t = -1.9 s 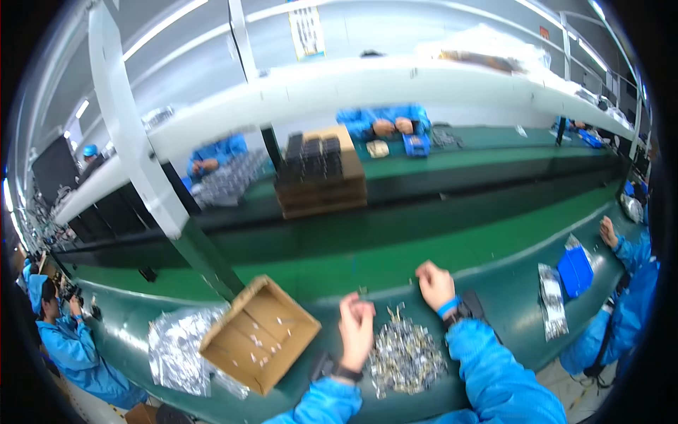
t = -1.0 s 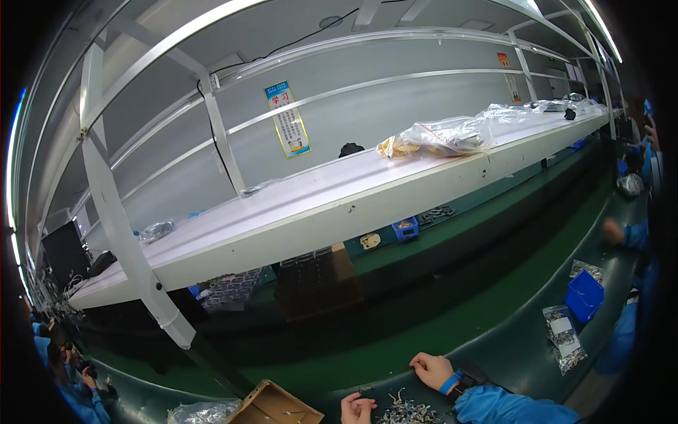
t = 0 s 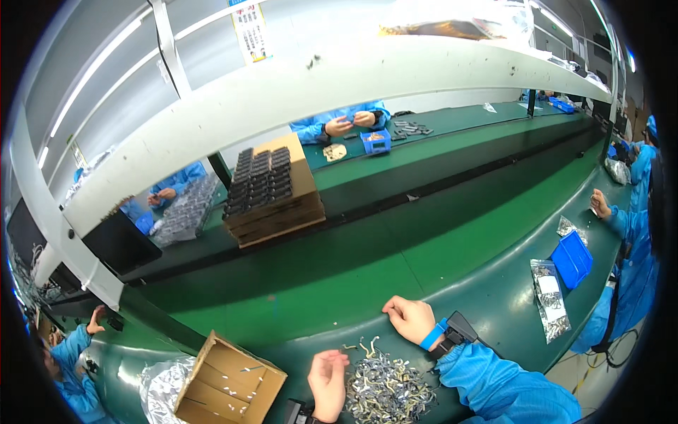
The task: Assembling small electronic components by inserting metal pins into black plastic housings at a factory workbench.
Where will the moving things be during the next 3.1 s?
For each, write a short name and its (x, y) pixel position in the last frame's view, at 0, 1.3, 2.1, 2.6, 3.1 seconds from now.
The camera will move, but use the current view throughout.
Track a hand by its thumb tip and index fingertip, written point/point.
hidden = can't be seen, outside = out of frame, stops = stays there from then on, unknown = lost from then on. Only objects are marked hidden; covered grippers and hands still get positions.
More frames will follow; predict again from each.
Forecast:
left hand: (341, 358)/(336, 351) (356, 351)/(354, 344) stops
right hand: (391, 311)/(387, 310) (407, 295)/(406, 299) stops

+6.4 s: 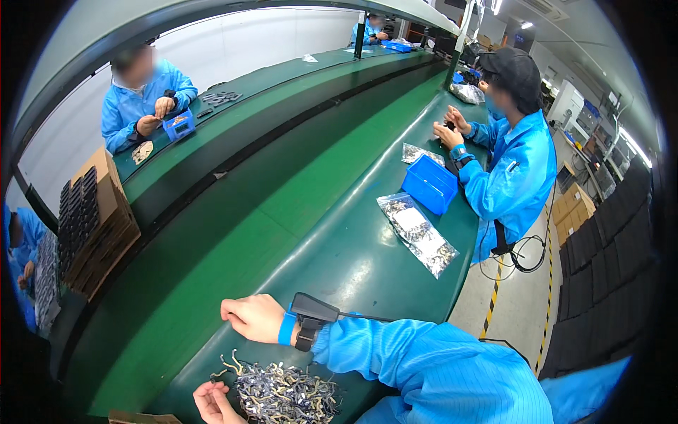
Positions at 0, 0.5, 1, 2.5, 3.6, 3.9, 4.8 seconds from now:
small black flex cable component: (217, 375) (217, 375) hidden hidden (220, 374) (220, 374) (229, 362)

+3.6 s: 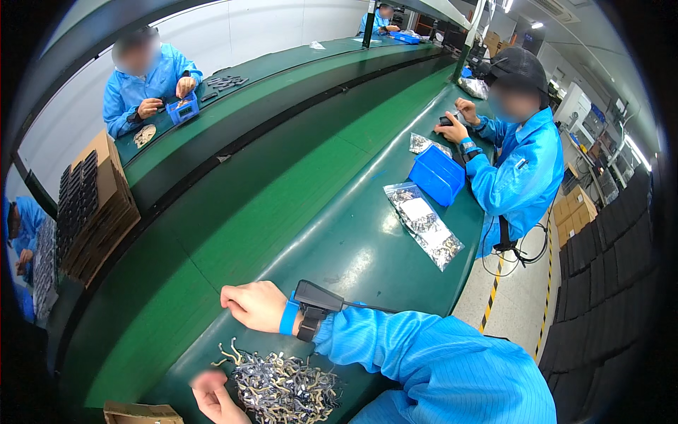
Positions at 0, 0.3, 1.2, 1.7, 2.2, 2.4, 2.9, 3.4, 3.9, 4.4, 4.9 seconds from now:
small black flex cable component: (218, 364) (218, 364) (228, 351) (226, 351) (230, 351) (229, 351) (227, 352) (228, 352) hidden hidden hidden
left hand: (214, 380)/(214, 373) (215, 379)/(214, 373) (229, 368)/(226, 365) (230, 367)/(226, 364) (231, 367)/(226, 364) (232, 368)/(227, 364) (231, 369)/(226, 363) (232, 369)/(226, 363) (232, 368)/(226, 362) (232, 358)/(226, 356) (229, 358)/(226, 358)
right hand: (233, 304)/(229, 302) (233, 304)/(229, 301) (240, 294)/(238, 296) (241, 291)/(240, 293) unknown

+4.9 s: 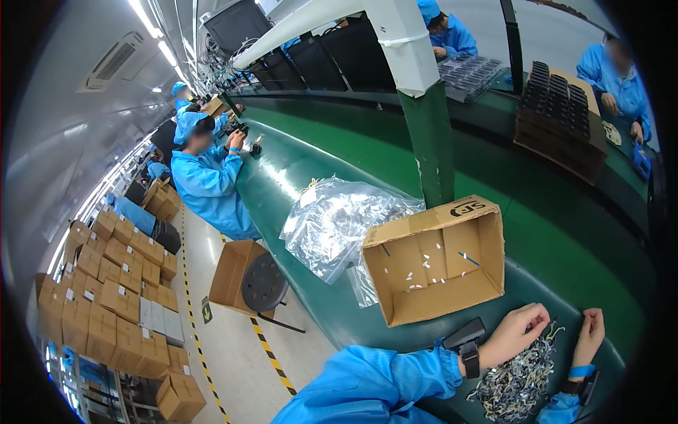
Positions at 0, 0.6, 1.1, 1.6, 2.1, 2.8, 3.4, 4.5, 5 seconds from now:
small black flex cable component: hidden hidden hidden hidden hidden hidden hidden (549, 318) (540, 339)
left hand: (544, 324)/(542, 320) (545, 327)/(542, 322) (547, 326)/(540, 325) (546, 326)/(538, 324) (545, 328)/(538, 326) (544, 324)/(539, 320) (535, 329)/(533, 325) (536, 334)/(539, 326) (533, 343)/(536, 335)

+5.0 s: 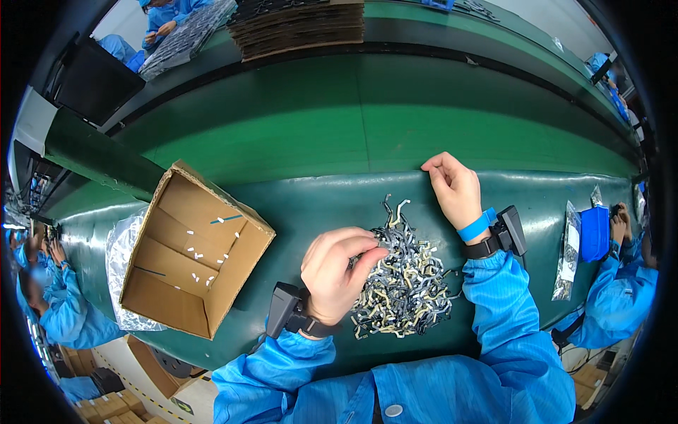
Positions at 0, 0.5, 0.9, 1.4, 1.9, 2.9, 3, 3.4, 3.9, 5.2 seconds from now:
small black flex cable component: (380, 240) (391, 250) (378, 249) (371, 257) (381, 246) (385, 245) (385, 247) (386, 246) (388, 260) (386, 274)
left hand: (378, 247)/(367, 241) (390, 262)/(379, 253) (366, 254)/(358, 245) (369, 257)/(361, 254) (358, 244)/(350, 243) (345, 236)/(358, 234) (351, 240)/(360, 234) (364, 248)/(364, 239) (378, 273)/(375, 258) (378, 275)/(376, 268)
right hand: (433, 169)/(429, 169) (443, 164)/(439, 158) (413, 264)/(400, 256) (391, 269)/(388, 265) (393, 251)/(398, 246) (398, 245)/(402, 240) (399, 246)/(401, 242) (400, 247)/(402, 243) (395, 268)/(400, 260) (395, 279)/(392, 274)

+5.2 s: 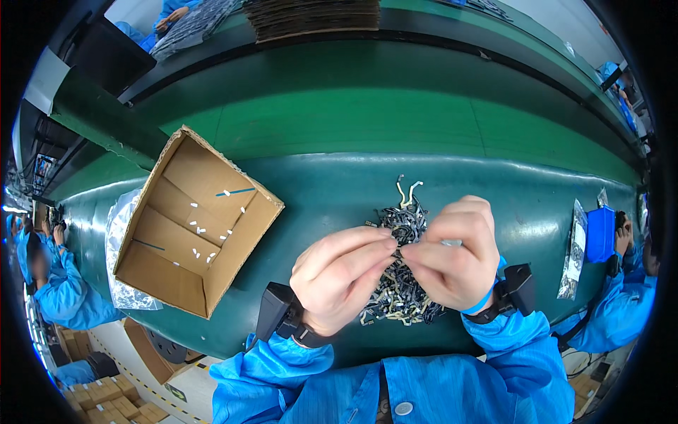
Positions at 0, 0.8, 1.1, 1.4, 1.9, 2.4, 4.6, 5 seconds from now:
left hand: (389, 254)/(389, 243) (382, 250)/(376, 235) (372, 240)/(365, 230) (363, 225)/(365, 222) (363, 229)/(366, 217) (352, 229)/(358, 246) (385, 246)/(382, 240) (321, 201)/(321, 197)
right hand: (407, 259)/(407, 250) (408, 256)/(409, 244) (406, 249)/(411, 239) (405, 248)/(411, 238) (405, 247)/(410, 237) (403, 248)/(408, 238) (403, 247)/(407, 237) (430, 165)/(436, 154)

